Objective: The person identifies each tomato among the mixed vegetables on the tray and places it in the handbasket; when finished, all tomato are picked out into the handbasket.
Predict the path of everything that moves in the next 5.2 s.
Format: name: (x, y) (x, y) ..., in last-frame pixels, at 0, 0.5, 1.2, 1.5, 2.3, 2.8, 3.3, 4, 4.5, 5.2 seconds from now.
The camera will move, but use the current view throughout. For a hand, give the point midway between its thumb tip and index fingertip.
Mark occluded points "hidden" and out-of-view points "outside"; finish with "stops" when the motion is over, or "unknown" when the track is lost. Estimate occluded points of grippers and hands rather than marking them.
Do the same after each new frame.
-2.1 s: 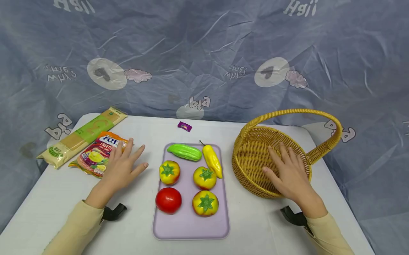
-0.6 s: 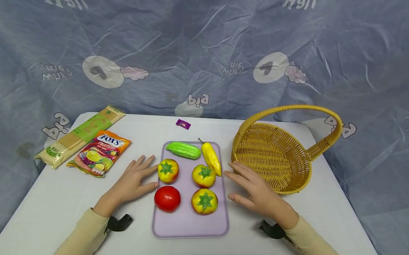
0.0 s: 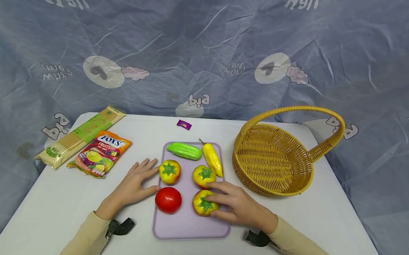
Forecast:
yellow-red tomato with green calyx: (205, 203) (204, 205) (203, 206) (203, 206) (206, 203) (219, 190) (239, 169) (253, 155) (253, 157) (251, 163)
right hand: (212, 208) (209, 212) (207, 215) (207, 214) (211, 212) (223, 196) (245, 174) (260, 157) (258, 157) (255, 162)

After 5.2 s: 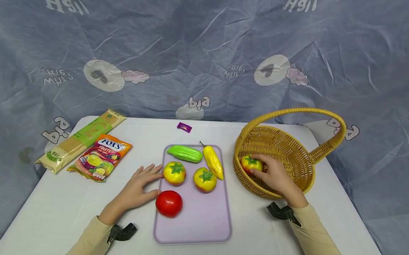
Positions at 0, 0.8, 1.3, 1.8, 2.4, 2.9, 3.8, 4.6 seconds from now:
right hand: (256, 164) (254, 165) (254, 165) (253, 164) (255, 161) (255, 160) (222, 180) (210, 185)

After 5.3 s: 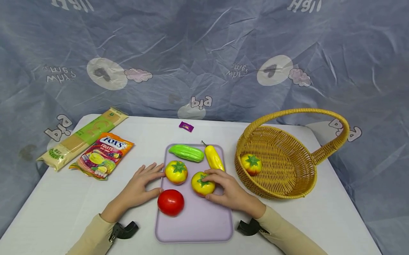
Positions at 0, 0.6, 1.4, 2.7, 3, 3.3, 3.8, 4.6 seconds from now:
yellow-red tomato with green calyx: (203, 183) (203, 183) (202, 183) (214, 178) (227, 173) (239, 167) (259, 161) (271, 154)
right hand: (209, 190) (208, 189) (206, 189) (218, 185) (231, 180) (244, 174) (263, 166) (275, 156)

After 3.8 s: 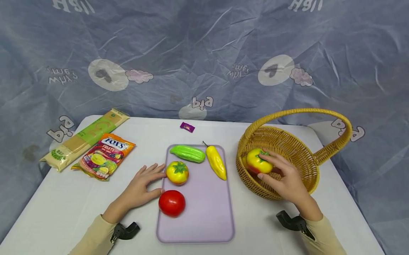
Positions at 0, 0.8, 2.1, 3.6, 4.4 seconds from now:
yellow-red tomato with green calyx: (260, 161) (272, 154) (271, 161) (269, 157) (271, 157)
right hand: (265, 167) (277, 157) stops

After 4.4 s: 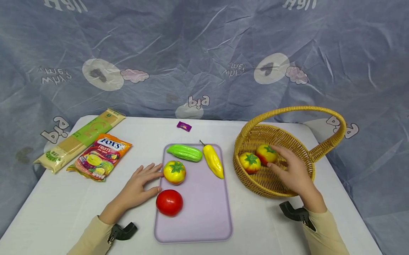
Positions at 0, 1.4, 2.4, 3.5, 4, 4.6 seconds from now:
red tomato: (169, 203) (169, 203) (168, 203) (169, 202) (183, 196) (226, 180)
right hand: (274, 156) (177, 209) (171, 212) (171, 211) (187, 205) (231, 188)

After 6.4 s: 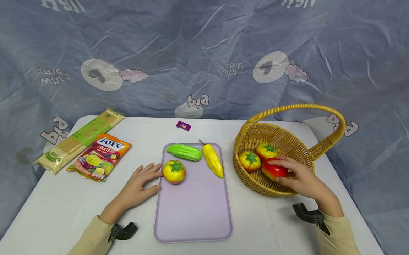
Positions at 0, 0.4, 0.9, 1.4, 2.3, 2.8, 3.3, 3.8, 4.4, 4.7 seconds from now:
red tomato: (274, 169) (270, 176) (264, 176) (261, 175) stops
right hand: (277, 172) (271, 179) (272, 175) (269, 177) (268, 177) (267, 175) (272, 171) (254, 170) (208, 178) (196, 176)

